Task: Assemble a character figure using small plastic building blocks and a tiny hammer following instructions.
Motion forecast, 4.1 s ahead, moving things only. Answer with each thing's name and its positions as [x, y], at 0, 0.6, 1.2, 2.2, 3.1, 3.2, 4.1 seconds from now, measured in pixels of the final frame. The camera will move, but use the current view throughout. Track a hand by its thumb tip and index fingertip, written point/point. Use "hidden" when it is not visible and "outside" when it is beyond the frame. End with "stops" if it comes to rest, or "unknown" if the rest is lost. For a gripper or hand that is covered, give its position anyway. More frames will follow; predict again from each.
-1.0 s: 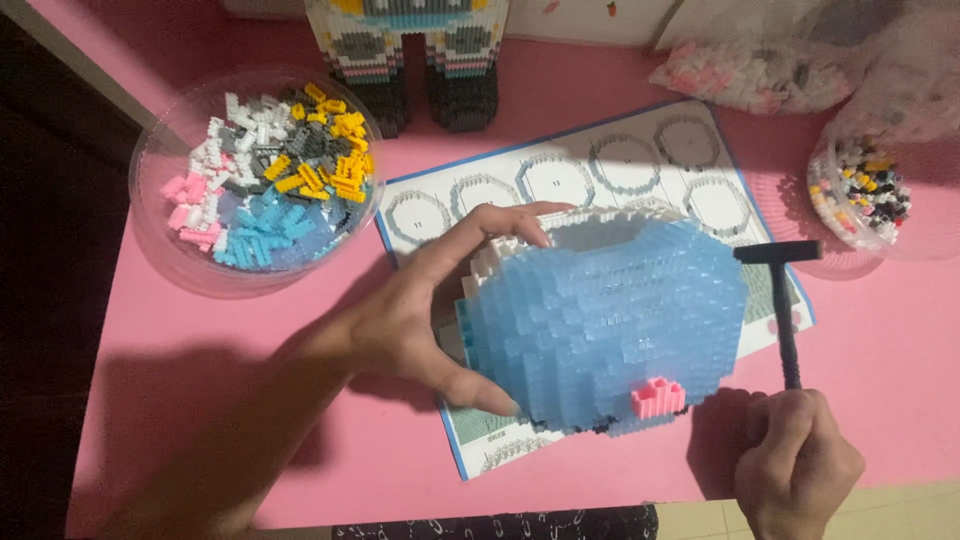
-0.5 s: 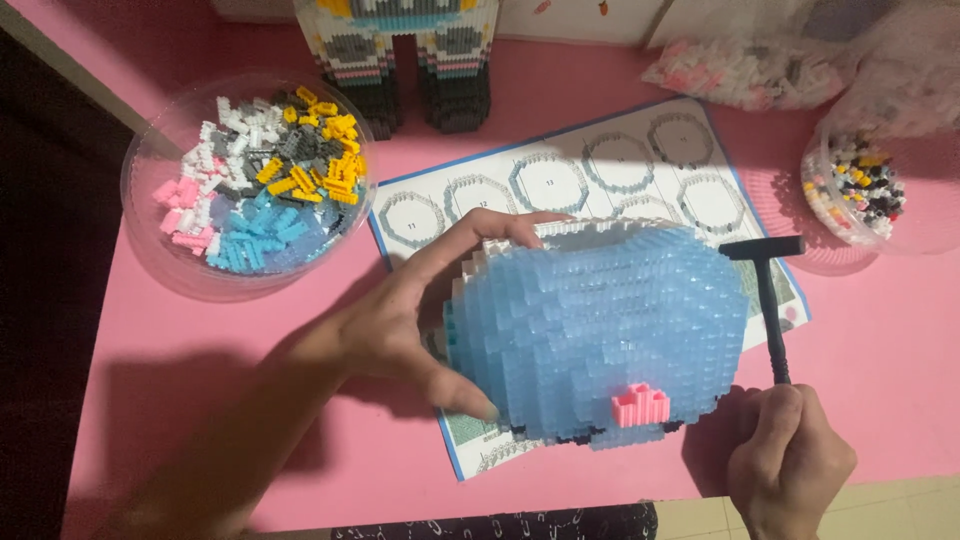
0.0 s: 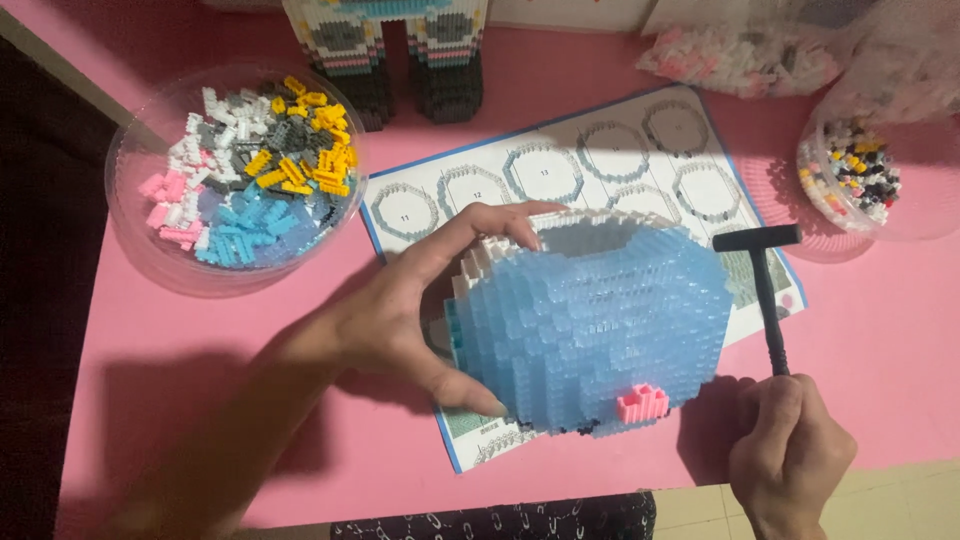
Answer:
blue and white block figure head: [590, 322] [565, 280] stops
small black hammer: [766, 295] [734, 354] [705, 370] [735, 290] [704, 305] [692, 321] [692, 321]
left hand: [479, 416]/[530, 254] [507, 375]/[536, 270] [505, 373]/[536, 268] [590, 369]/[622, 315] [598, 359]/[609, 308] [598, 359]/[615, 311] [589, 349]/[607, 308]
right hand: [780, 388]/[749, 416] [790, 446]/[742, 463] [778, 451]/[771, 498] [774, 369]/[770, 386] [718, 347]/[754, 334] [703, 362]/[737, 340] [660, 355]/[685, 268]

